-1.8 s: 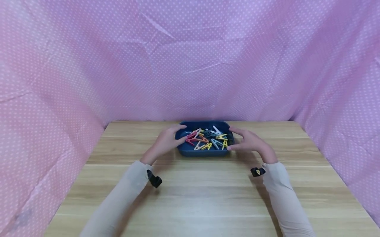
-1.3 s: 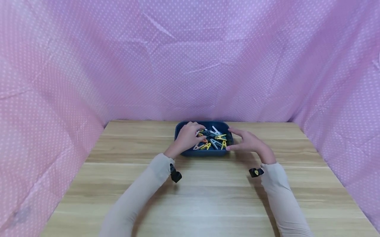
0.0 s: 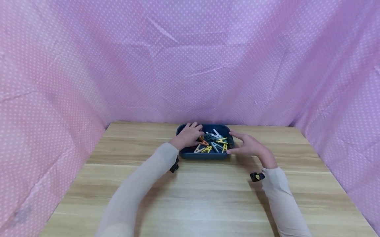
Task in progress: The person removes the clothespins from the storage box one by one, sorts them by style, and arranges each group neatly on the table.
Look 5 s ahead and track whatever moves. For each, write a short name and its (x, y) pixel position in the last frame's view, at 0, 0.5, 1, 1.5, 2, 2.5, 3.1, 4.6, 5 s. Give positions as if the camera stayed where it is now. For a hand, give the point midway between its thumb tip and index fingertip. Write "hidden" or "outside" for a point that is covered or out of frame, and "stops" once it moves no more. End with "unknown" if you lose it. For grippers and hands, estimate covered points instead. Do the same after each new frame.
orange clothespin: (203, 142) (203, 142) (203, 142) (201, 143) (200, 143) (200, 142) (200, 134) (165, 133) (165, 133)
left hand: (200, 142) (200, 143) (198, 145) (197, 144) (196, 144) (195, 144) (194, 135) (163, 136) (164, 136)

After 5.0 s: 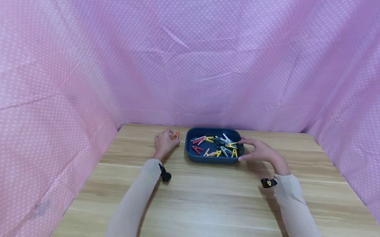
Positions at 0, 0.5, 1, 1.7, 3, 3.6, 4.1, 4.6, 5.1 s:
left hand: (174, 138) (174, 137) (176, 141) (175, 137) (206, 132) (219, 136) (222, 138) (220, 141) (212, 142)

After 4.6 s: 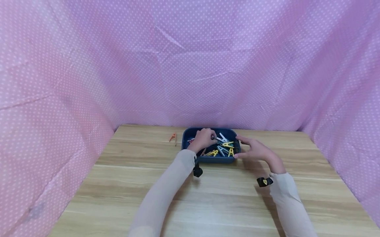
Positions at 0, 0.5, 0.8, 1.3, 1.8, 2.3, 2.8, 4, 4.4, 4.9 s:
teal clothespin: (214, 140) (212, 142) (212, 141) (212, 141) (210, 141) (207, 135) (189, 127) (164, 132) (165, 136) (167, 137)
left hand: (216, 141) (208, 142) (206, 142) (206, 142) (203, 140) (199, 137) (182, 128) (157, 135) (159, 139) (160, 141)

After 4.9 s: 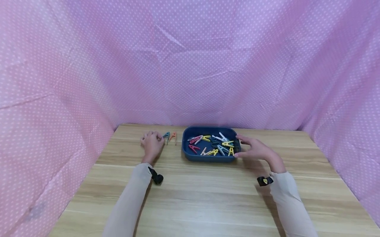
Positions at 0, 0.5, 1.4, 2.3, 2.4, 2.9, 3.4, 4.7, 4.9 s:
left hand: (160, 140) (160, 141) (162, 141) (170, 131) (175, 131) (192, 134) (197, 138) stops

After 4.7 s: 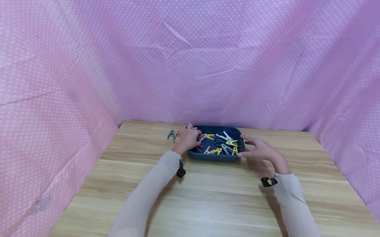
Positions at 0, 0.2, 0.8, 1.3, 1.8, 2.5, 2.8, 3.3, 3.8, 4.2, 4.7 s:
pale pink clothespin: (202, 137) (202, 137) (203, 137) (205, 135) (206, 132) (199, 124) (190, 118) (171, 120) (164, 127) (163, 130) (162, 133)
left hand: (200, 139) (201, 139) (201, 140) (203, 137) (203, 135) (196, 125) (186, 121) (168, 123) (161, 130) (161, 133) (161, 135)

